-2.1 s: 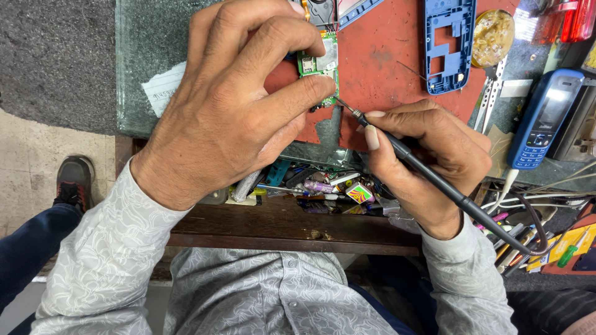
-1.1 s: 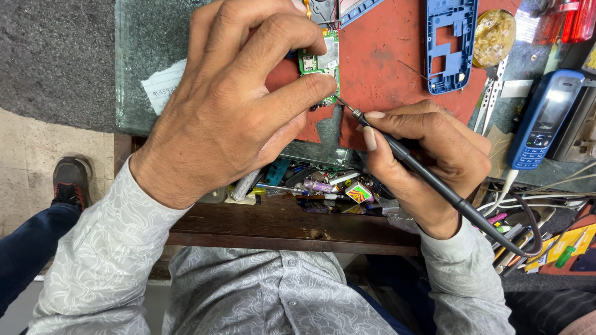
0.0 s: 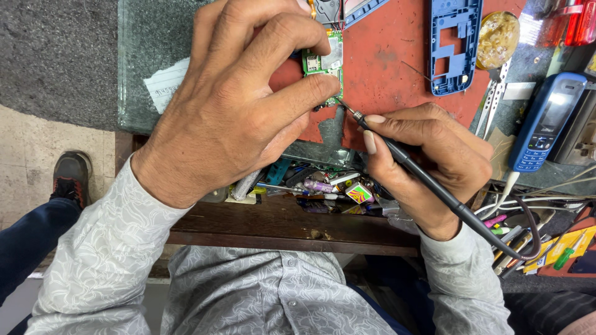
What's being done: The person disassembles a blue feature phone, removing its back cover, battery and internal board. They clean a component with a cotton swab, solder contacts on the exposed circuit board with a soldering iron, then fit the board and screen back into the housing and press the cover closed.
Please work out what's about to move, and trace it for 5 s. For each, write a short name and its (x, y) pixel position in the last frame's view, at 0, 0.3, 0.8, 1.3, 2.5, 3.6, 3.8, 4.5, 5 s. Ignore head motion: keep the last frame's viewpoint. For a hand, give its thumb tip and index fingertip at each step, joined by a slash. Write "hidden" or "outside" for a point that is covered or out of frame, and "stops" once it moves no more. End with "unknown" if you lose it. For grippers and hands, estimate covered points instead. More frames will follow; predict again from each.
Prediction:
black soldering iron: (434, 186) (433, 184) (434, 185) (437, 188) (444, 200) (441, 178) stops
right hand: (369, 133)/(381, 118) (368, 135)/(380, 118) (369, 135)/(381, 117) (371, 134)/(383, 119) (380, 146)/(392, 132) (368, 128)/(382, 113) stops

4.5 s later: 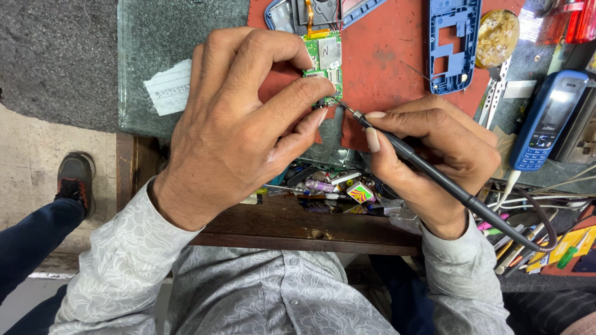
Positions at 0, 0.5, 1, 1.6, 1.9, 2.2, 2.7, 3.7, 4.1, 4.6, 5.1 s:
black soldering iron: (442, 181) (441, 180) (440, 178) (441, 179) (440, 179) (445, 187) (457, 189) (437, 184) stops
right hand: (371, 131)/(384, 116) (369, 131)/(381, 116) (369, 129)/(381, 114) (369, 129)/(381, 114) (369, 129)/(381, 114) (374, 130)/(388, 118) (400, 129)/(406, 122) (374, 134)/(384, 119) (368, 134)/(378, 117) stops

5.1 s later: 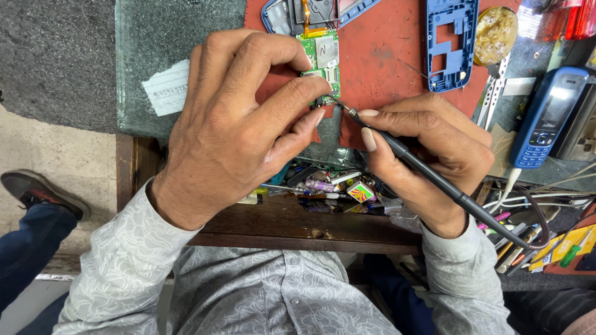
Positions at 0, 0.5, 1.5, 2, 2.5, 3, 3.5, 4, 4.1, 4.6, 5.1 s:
black soldering iron: (434, 178) (437, 180) (435, 178) (436, 179) (442, 179) (436, 179) (436, 180) (436, 181) (436, 181) (439, 182) (456, 179)
right hand: (367, 129)/(375, 113) (370, 129)/(379, 116) (370, 129)/(380, 113) (369, 127)/(380, 112) (375, 131)/(386, 115) (369, 129)/(380, 112) (370, 130)/(380, 115) (372, 132)/(381, 116) (372, 132)/(381, 116) (375, 130)/(382, 116) (423, 118)/(452, 119)

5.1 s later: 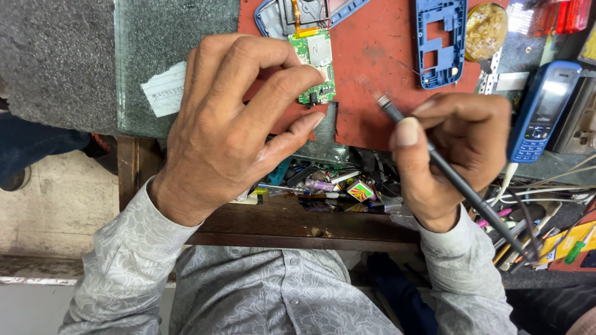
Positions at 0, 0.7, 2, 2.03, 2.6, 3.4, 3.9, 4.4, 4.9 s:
green circuit board with screen and speaker: (311, 45) (327, 48) (312, 59) (314, 57) (323, 50) (393, 57) (381, 82) (379, 83) (382, 90)
left hand: (308, 115)/(308, 86) (305, 100)/(285, 107) outside outside (221, 93)/(201, 41) (406, 84)/(418, 16) (396, 111)/(398, 80) (392, 115)/(413, 33) (389, 122)/(418, 29)
right hand: (415, 114)/(443, 114) outside (300, 93)/(359, 78) (301, 92)/(358, 80) (336, 71)/(363, 47) (446, 96)/(450, 78) (419, 105)/(414, 104) (410, 106)/(410, 107) (421, 102)/(415, 113)

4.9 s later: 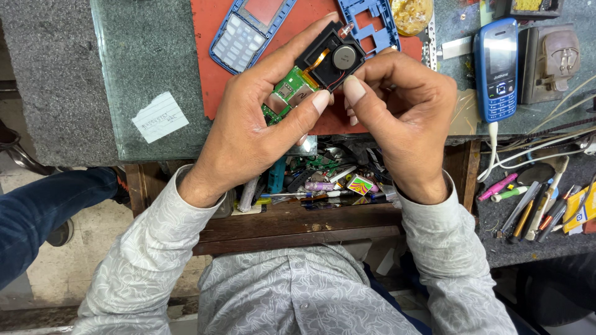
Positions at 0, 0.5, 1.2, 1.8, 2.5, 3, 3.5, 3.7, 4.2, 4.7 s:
green circuit board with screen and speaker: (307, 76) (303, 74) (290, 45) (292, 43) (286, 38) (287, 38) (289, 39) stops
left hand: (321, 102)/(322, 22) (315, 105)/(315, 27) (240, 40)/outside (267, 57)/(288, 9) (261, 57)/(298, 37) (261, 58)/(297, 34) (261, 58)/(293, 29) (262, 57)/(292, 28) (261, 58)/(290, 25) (264, 62)/(288, 23)
right hand: (351, 81)/(351, 91) (349, 85)/(351, 90) (367, 62)/(368, 39) (330, 92)/(341, 85) (328, 104)/(342, 95) (330, 105)/(343, 96) (330, 106)/(344, 99) (330, 107)/(344, 98) stops

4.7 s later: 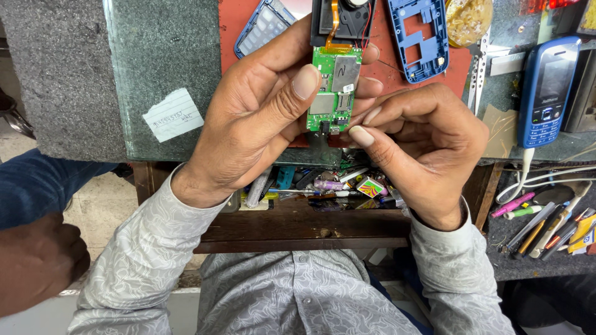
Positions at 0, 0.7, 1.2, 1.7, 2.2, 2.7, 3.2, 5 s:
green circuit board with screen and speaker: (337, 56) (339, 60) (340, 64) (342, 65) (343, 63) (356, 70) (350, 82) (508, 73)
blue phone housing frame with cutouts: (419, 37) (419, 37) (419, 37) (419, 37) (419, 37) (419, 37) (419, 37) (404, 44)
left hand: (306, 80)/(334, 31) (312, 87)/(331, 30) (316, 92)/(332, 21) (319, 94)/(334, 23) (320, 92)/(335, 21) (346, 125)/outside (354, 133)/(330, 11) (340, 12)/(330, 25)
right hand: (365, 129)/(384, 115) (350, 137)/(363, 109) (345, 135)/(359, 110) (343, 133)/(360, 116) (344, 132)/(356, 112) (433, 106)/(464, 88) (415, 137)/(427, 96) (489, 102)/(531, 66)

